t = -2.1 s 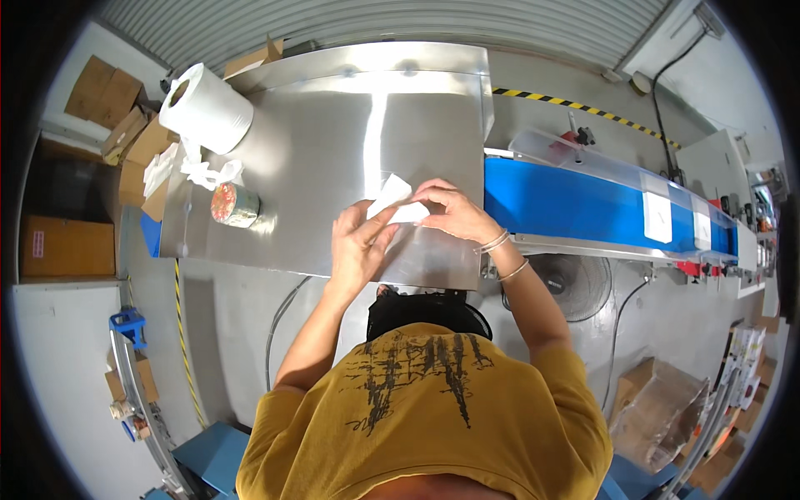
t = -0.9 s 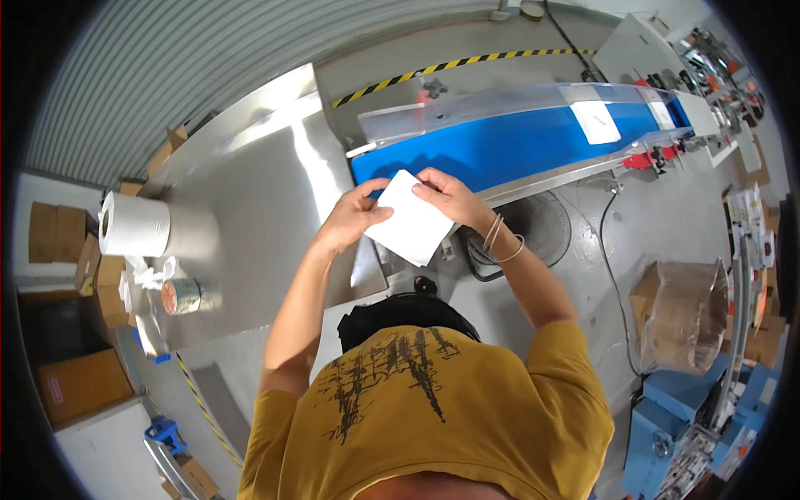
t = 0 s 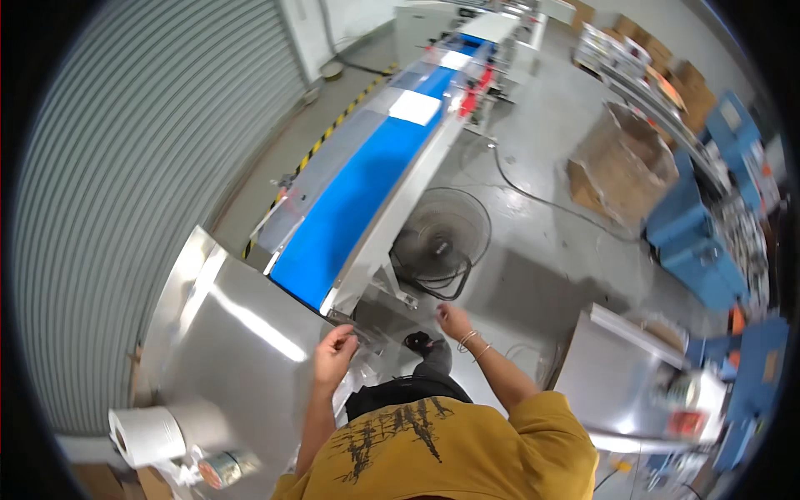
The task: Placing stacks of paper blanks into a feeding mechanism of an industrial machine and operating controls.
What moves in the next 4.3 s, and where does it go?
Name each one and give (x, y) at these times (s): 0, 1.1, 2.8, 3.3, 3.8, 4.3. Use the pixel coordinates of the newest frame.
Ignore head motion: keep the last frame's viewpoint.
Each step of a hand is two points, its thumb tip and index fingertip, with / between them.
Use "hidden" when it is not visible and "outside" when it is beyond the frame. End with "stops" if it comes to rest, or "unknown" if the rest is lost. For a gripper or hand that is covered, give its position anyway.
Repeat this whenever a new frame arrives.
left hand: (354, 340)/(351, 328) outside/(581, 497) (619, 467)/(618, 462) (662, 436)/(664, 427) (676, 432)/(690, 411) (683, 427)/(690, 413)
right hand: (436, 315)/(438, 310) outside/(501, 499) (688, 406)/(697, 399) (683, 411)/(691, 404) (685, 432)/(692, 424) (685, 437)/(696, 426)

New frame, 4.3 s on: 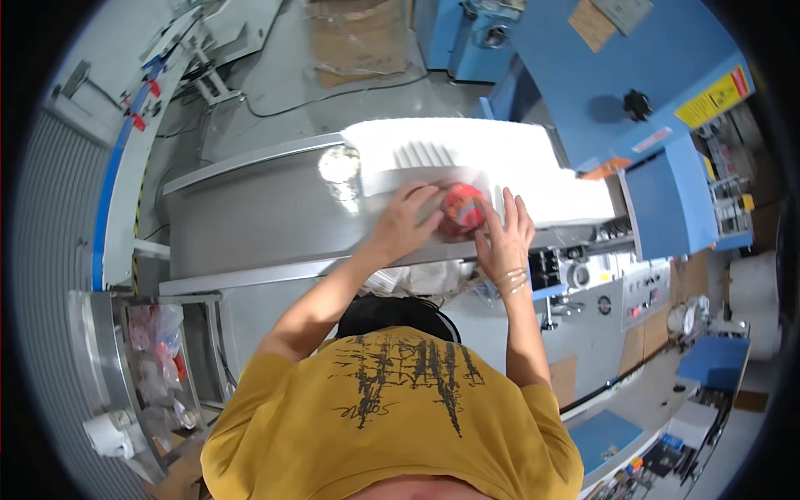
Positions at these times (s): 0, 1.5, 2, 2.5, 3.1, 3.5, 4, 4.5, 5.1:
long row of folded white paper blanks: (438, 147) (443, 149) (448, 151) (447, 154) (443, 155) (442, 155) (445, 154) (440, 154) (361, 157)
pale jar with whitish top: (340, 169) (369, 207) (327, 228) (336, 226) stops
left hand: (438, 218)/(433, 190) (381, 139)/(366, 141) (383, 145)/(360, 141) (383, 153)/(371, 146) (382, 153)/(371, 146) (382, 152)/(372, 144) (384, 151)/(373, 144) (388, 151)/(369, 143) (313, 154)/(312, 148)
right hand: (483, 233)/(487, 204) (372, 231)/(374, 184) (324, 251)/(315, 212) (543, 145)/(543, 142) (541, 139)/(547, 141) (540, 141)/(544, 139) (531, 137)/(538, 145) (510, 136)/(530, 152) (434, 126)/(454, 137)

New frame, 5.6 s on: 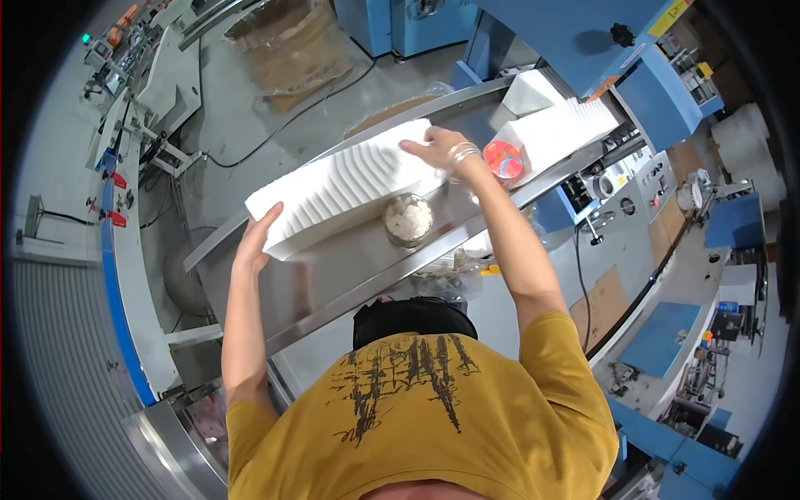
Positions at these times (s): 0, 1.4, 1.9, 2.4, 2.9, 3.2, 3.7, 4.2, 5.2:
long row of folded white paper blanks: (348, 187) (382, 178) (383, 179) (332, 213) (328, 225) (329, 228) (226, 300) (191, 451) (200, 475)
pale jar with whitish top: (409, 219) (495, 94) (504, 105) (504, 105) (504, 105) (504, 105) (504, 105) hidden hidden
left hand: (278, 207)/(276, 200) (307, 196)/(291, 190) (308, 197)/(297, 190) (267, 233)/(259, 222) (270, 250)/(259, 240) (283, 249)/(274, 237) (213, 327)/(189, 307) (202, 487)/(201, 478) (162, 442)/(160, 453)
right hand: (401, 147)/(431, 138) (487, 105)/(503, 81) (464, 147)/(486, 161) (399, 178)/(418, 182) (384, 175)/(387, 171) (383, 196)/(374, 177) (288, 229)/(282, 195) (169, 438)/(165, 421) (153, 423)/(161, 421)

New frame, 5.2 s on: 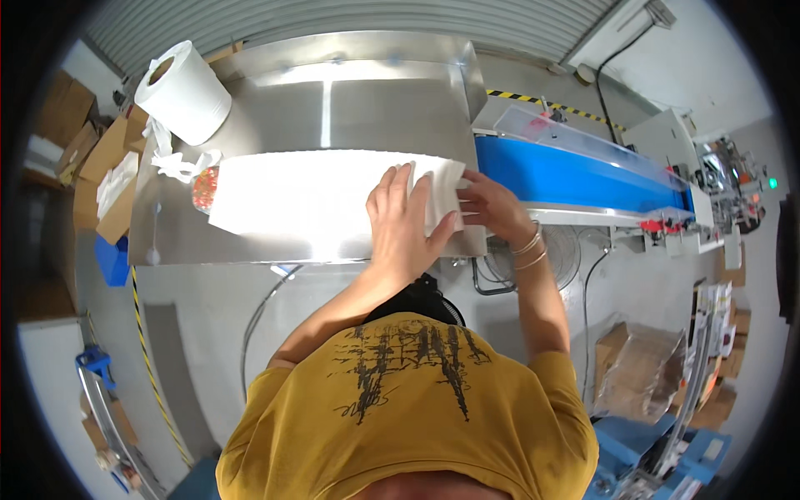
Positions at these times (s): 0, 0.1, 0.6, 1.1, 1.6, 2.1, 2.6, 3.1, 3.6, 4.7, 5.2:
long row of folded white paper blanks: (335, 194) (320, 195) (289, 201) stops
small white paper bundle: hidden hidden (586, 146) (579, 161) (575, 164) (675, 169) (675, 169) (675, 169) (675, 169) hidden hidden
small white paper bundle: hidden hidden hidden hidden hidden (515, 168) (682, 162) stops
small white paper bundle: hidden hidden hidden hidden hidden hidden (484, 174) (663, 178) stops
small white paper bundle: hidden hidden hidden hidden hidden hidden hidden (558, 133) (511, 164) (672, 170) (672, 170)
small white paper bundle: hidden hidden hidden hidden hidden hidden hidden hidden hidden (527, 166) (647, 182)
left hand: (447, 215)/(426, 178) (459, 201)/(439, 168) (438, 202)/(444, 177) (434, 207)/(439, 181) (419, 209)/(428, 183) (415, 208)/(417, 180) (417, 213)/(422, 190) (403, 213)/(410, 188) (392, 211)/(392, 186) (386, 212)/(387, 188) (383, 210)/(377, 191)
right hand: (469, 177)/(455, 175) (457, 187)/(448, 172) (458, 182)/(451, 160) (463, 183)/(457, 171) (530, 158)/(546, 144) (510, 174)/(514, 170) (444, 200)/(435, 175) (509, 162)/(525, 143) (504, 170)/(512, 162) (535, 159)/(550, 152) (418, 191)/(411, 174)

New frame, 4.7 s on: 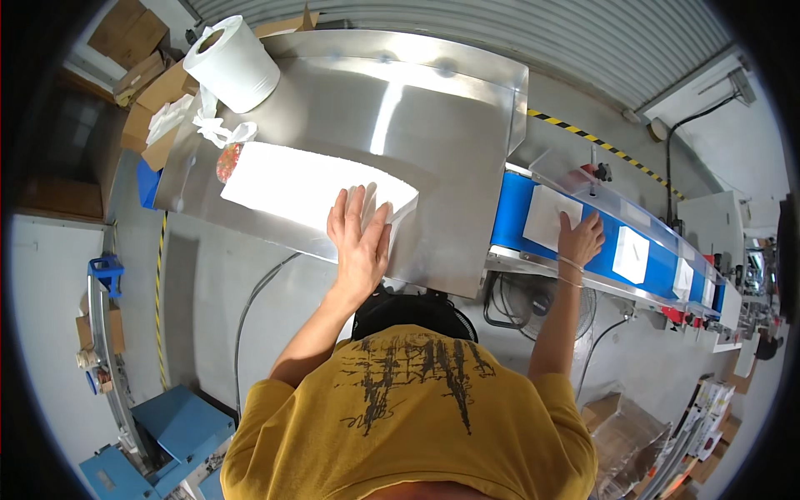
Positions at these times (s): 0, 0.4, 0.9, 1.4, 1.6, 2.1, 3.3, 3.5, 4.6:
small white paper bundle: (551, 219) (671, 278) (671, 278) (671, 278) (671, 278) (671, 278) hidden hidden hidden
small white paper bundle: hidden (427, 216) (629, 254) (629, 254) (629, 254) (629, 254) (629, 254) (629, 254) hidden
small white paper bundle: hidden hidden (407, 211) (511, 209) (555, 219) (679, 283) stops
small white paper bundle: hidden hidden hidden hidden hidden (389, 209) (625, 255) stops
small white paper bundle: hidden hidden hidden hidden hidden hidden (531, 212) (675, 297) (675, 297)
small white paper bundle: hidden hidden hidden hidden hidden hidden hidden (331, 196) (624, 285)
left hand: (383, 229)/(388, 207) (379, 227)/(378, 207) (371, 230)/(380, 207) (362, 222)/(361, 198) (363, 226)/(368, 202) (361, 229)/(369, 211) (344, 220)/(348, 197) (344, 224)/(352, 203) (334, 218)/(335, 195)
right hand: (566, 211)/(584, 208) (425, 215)/(424, 196) (503, 211)/(523, 188) (523, 215)/(529, 203) (545, 208)/(563, 200) (410, 211)/(411, 194) (553, 203)/(568, 206) (474, 202)/(491, 174) (383, 207)/(383, 184)

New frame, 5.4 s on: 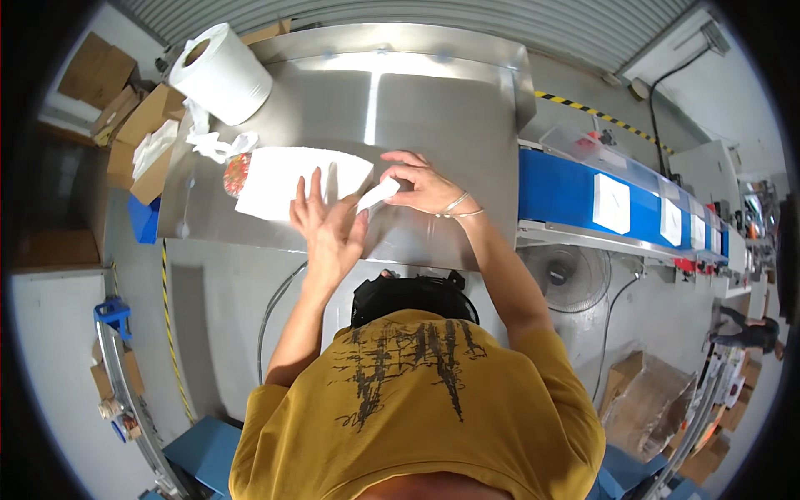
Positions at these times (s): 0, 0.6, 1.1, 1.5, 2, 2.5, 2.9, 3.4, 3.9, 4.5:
small white paper bundle: (378, 195) (658, 203) (658, 203) (658, 203) (658, 203) (658, 203) (658, 203) (658, 203) hidden hidden
small white paper bundle: hidden (334, 194) (474, 181) (639, 204) (639, 204) (639, 204) (639, 204) (639, 204) (639, 204) hidden
small white paper bundle: hidden hidden hidden (286, 192) (480, 179) (656, 208) stops
small white paper bundle: hidden hidden hidden hidden hidden (333, 185) (483, 179) (587, 192) stops
small white paper bundle: hidden hidden hidden hidden hidden hidden hidden (315, 184) (526, 174) (610, 196)
left hand: (355, 218)/(359, 199) (341, 217)/(345, 191) (329, 210)/(323, 184) (331, 216)/(336, 192) (314, 206)/(308, 179) (322, 212)/(327, 192) (302, 209)/(300, 183) (314, 211)/(316, 192) (294, 205)/(293, 182) (305, 205)/(300, 183)
right hand: (390, 195)/(386, 173) (502, 169)/(516, 148) (496, 174)/(501, 173) (459, 176)/(464, 148) (508, 166)/(511, 172) (374, 186)/(367, 160) (510, 162)/(513, 173) (360, 192)/(353, 161) (546, 165)/(554, 173) (343, 184)/(331, 160)

